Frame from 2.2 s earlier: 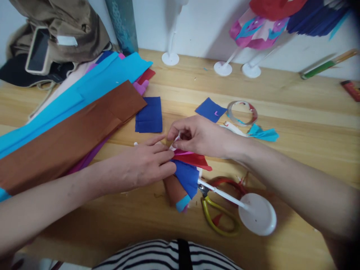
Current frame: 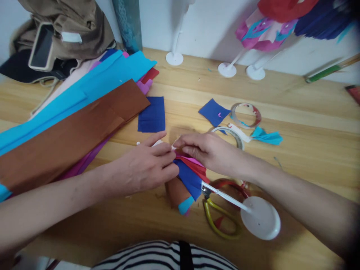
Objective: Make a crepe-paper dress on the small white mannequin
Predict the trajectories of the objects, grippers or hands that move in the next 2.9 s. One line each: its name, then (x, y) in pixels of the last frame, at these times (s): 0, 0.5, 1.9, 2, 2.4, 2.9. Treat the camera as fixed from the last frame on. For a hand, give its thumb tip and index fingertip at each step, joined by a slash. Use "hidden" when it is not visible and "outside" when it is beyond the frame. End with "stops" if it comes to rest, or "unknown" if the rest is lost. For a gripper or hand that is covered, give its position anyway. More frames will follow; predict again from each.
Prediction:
thin white tape strip: (176, 143) (177, 144) (183, 149) (183, 150) (180, 147) (176, 150)
right hand: (181, 147)/(173, 151) (179, 143)/(176, 147) (183, 154)/(185, 156) (183, 154)/(185, 158) (178, 151)/(181, 154) (172, 155)/(173, 153)

